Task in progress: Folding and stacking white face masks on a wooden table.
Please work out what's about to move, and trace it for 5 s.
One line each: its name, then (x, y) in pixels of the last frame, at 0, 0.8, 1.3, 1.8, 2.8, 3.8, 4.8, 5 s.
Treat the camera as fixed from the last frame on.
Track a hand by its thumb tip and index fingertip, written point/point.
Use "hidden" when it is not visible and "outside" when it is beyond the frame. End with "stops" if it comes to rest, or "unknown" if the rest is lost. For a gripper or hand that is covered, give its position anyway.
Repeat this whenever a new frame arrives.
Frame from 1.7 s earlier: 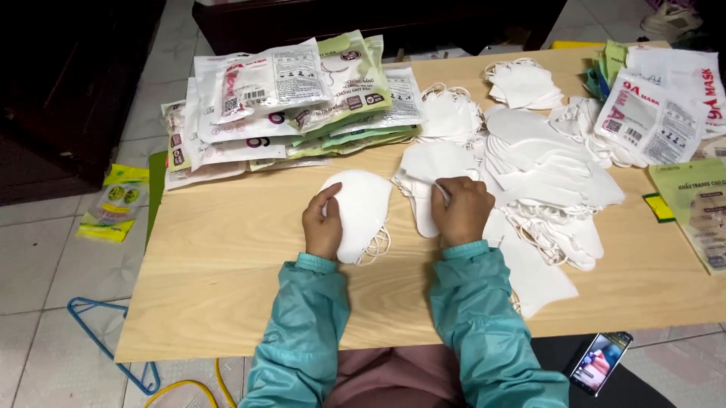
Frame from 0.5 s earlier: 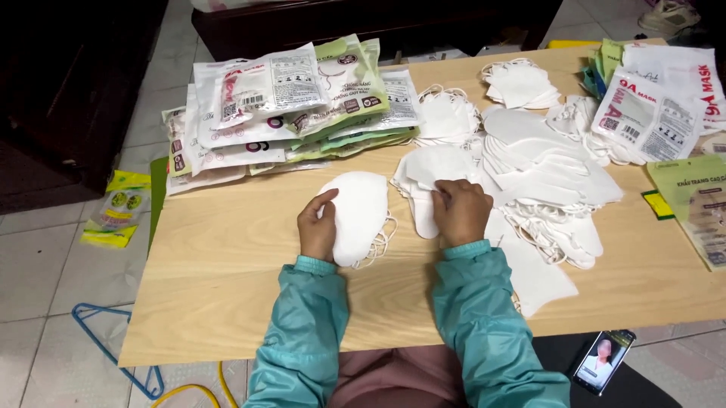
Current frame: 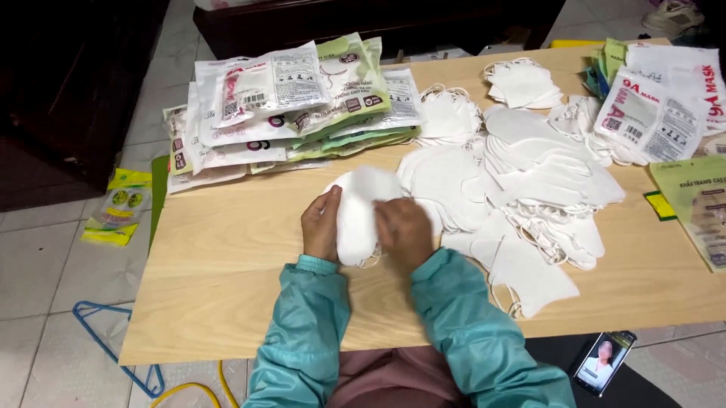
white face mask: (378, 199) (362, 214) hidden hidden hidden hidden hidden hidden
white face mask: (447, 182) (447, 180) (373, 205) (368, 215) hidden hidden hidden hidden
white face mask: hidden hidden (444, 184) (443, 183) (399, 193) (370, 216) hidden hidden
white face mask: hidden hidden hidden hidden (444, 185) (436, 184) (367, 213) (370, 217)
left hand: (338, 190)/(338, 189) (338, 204)/(341, 190) (358, 197)/(354, 189) (345, 204)/(346, 199) (344, 200)/(349, 190) (343, 206)/(349, 189) (326, 187)/(342, 194) (347, 201)/(343, 194)
right hand: (378, 213)/(374, 205) (440, 195)/(445, 186) (377, 212)/(379, 193) (430, 203)/(439, 185) (394, 205)/(394, 199) (438, 192)/(439, 188) (429, 206)/(431, 186) (434, 206)/(435, 189)

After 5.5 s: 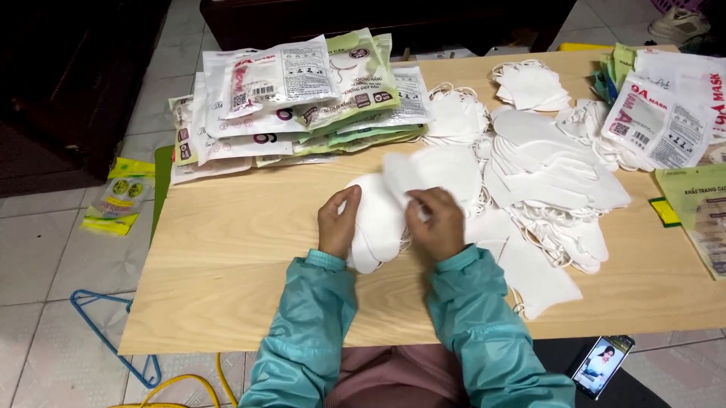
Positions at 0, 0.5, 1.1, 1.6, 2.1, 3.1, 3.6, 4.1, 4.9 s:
white face mask: (406, 188) (367, 211) (374, 213) hidden hidden hidden hidden hidden hidden
white face mask: hidden (443, 176) (440, 178) (378, 212) (358, 206) hidden hidden hidden hidden
white face mask: hidden hidden hidden (441, 178) (441, 178) (375, 208) (376, 212) hidden hidden
white face mask: hidden hidden hidden hidden hidden (443, 180) (444, 179) (393, 187) (357, 192)
left hand: (356, 190)/(356, 187) (341, 199)/(327, 173) (351, 207)/(355, 193) (361, 194)/(359, 190) (332, 197)/(322, 178) (349, 195)/(355, 194) (349, 199)/(347, 209) (351, 196)/(343, 186) (335, 193)/(320, 173)
right hand: (412, 204)/(408, 194) (415, 212)/(429, 190) (428, 208)/(429, 190) (377, 222)/(369, 210) (408, 217)/(417, 188) (384, 216)/(380, 201) (446, 206)/(451, 190) (397, 204)/(394, 197) (427, 214)/(429, 194)

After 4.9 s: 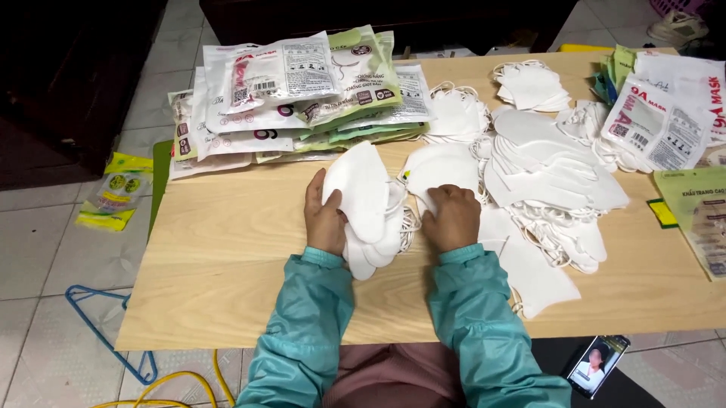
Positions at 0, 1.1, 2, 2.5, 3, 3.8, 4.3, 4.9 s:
white face mask: (440, 176) (375, 204) hidden hidden hidden hidden hidden hidden
white face mask: hidden (444, 180) (388, 203) (374, 206) (377, 206) hidden hidden hidden
white face mask: hidden hidden (442, 175) (442, 175) (438, 168) (374, 205) (374, 209) hidden
white face mask: hidden hidden hidden hidden hidden (439, 172) (440, 167) (376, 202)
left hand: (336, 191)/(321, 171) (352, 194)/(356, 188) (369, 192)/(368, 188) (352, 199)/(336, 175) (355, 192)/(356, 186) (349, 201)/(350, 183) (349, 200)/(353, 188) (348, 197)/(348, 186)
right hand: (428, 213)/(430, 193) (380, 214)/(379, 206) (406, 203)/(402, 191) (436, 203)/(443, 184) (429, 190)/(427, 183) (434, 206)/(439, 192) (449, 185)/(446, 181) (414, 197)/(412, 191)

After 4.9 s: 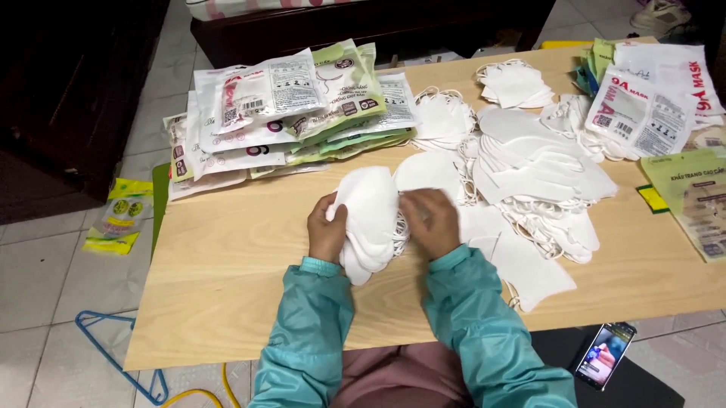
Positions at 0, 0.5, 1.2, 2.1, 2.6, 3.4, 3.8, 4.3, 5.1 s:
white face mask: (429, 178) (430, 174) (364, 211) hidden hidden hidden hidden hidden hidden
white face mask: hidden hidden (428, 181) (368, 207) (358, 205) hidden hidden hidden hidden
white face mask: hidden hidden hidden (435, 182) (430, 179) (365, 203) (363, 205) hidden hidden
white face mask: hidden hidden hidden hidden hidden (433, 181) (433, 181) (431, 173) (364, 208)
left hand: (341, 205)/(340, 195) (345, 209)/(348, 196) (335, 204)/(337, 203) (330, 201)/(338, 198) (342, 201)/(316, 185) (352, 195)/(351, 193) (344, 209)/(311, 179) (343, 207)/(344, 193) (336, 199)/(338, 205)
right hand: (404, 201)/(402, 195) (440, 187)/(438, 181) (419, 211)/(424, 192) (369, 226)/(361, 219) (419, 215)/(427, 192) (375, 221)/(373, 216) (431, 201)/(438, 186) (445, 186)/(447, 185) (427, 210)/(438, 191)

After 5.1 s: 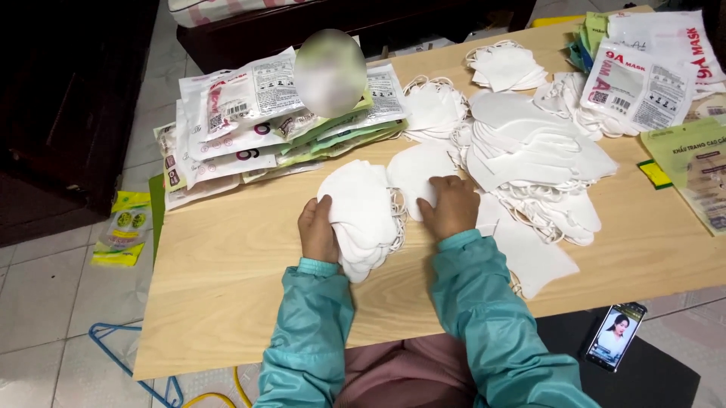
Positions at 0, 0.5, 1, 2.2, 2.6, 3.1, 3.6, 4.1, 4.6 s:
white face mask: (422, 172) (426, 164) (356, 198) (357, 208) hidden hidden hidden hidden hidden
white face mask: hidden hidden (423, 177) (420, 175) (381, 184) (350, 201) (352, 202) hidden hidden
white face mask: hidden hidden hidden hidden (420, 170) (420, 170) (415, 173) (415, 155) (360, 203)
left hand: (329, 197)/(331, 203) (336, 204)/(335, 191) (343, 198)/(342, 194) (343, 199)/(334, 196) (343, 200)/(343, 193) (340, 195)/(333, 193) (348, 203)/(321, 182) (339, 202)/(339, 189) (343, 203)/(316, 178)
right hand: (422, 201)/(432, 181) (436, 179)/(436, 178) (364, 226)/(362, 223) (427, 198)/(427, 193) (403, 194)/(401, 187) (394, 193)/(389, 192) (411, 203)/(417, 190) (432, 170)/(429, 167) (410, 186)/(410, 180)

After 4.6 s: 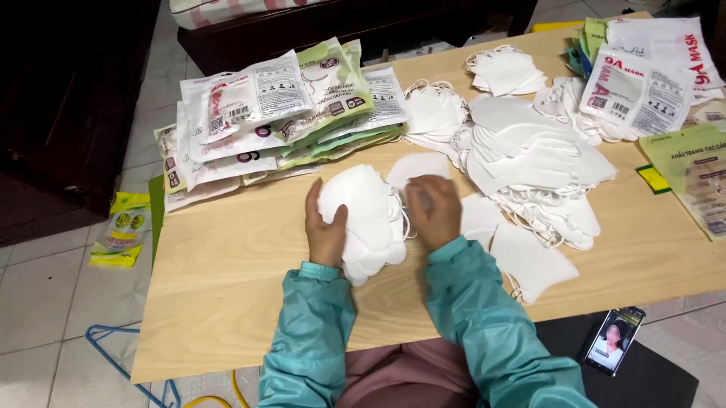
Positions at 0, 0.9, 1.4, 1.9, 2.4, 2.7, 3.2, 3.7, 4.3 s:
stack of white face masks: (365, 224) (365, 224) (365, 224) (360, 212) (429, 179) stops
white face mask: (416, 173) (420, 180) (350, 198) (278, 205) (353, 218) (353, 219) (353, 219) hidden hidden
white face mask: hidden hidden hidden hidden hidden (429, 169) (420, 172) (358, 213) (358, 220)
left hand: (344, 206)/(317, 181) (341, 202)/(343, 193) (327, 196)/(324, 185) (260, 203)/(270, 188) (337, 204)/(334, 196) (334, 209)/(302, 186) (331, 202)/(332, 194) (339, 205)/(339, 197) (335, 207)/(337, 195)
right hand: (410, 189)/(410, 183) (426, 182)/(426, 175) (405, 194)/(403, 184) (348, 261)/(338, 228) (411, 206)/(412, 185) (417, 200)/(427, 176) (413, 196)/(412, 192) (359, 233)/(359, 223) (421, 188)/(420, 183)

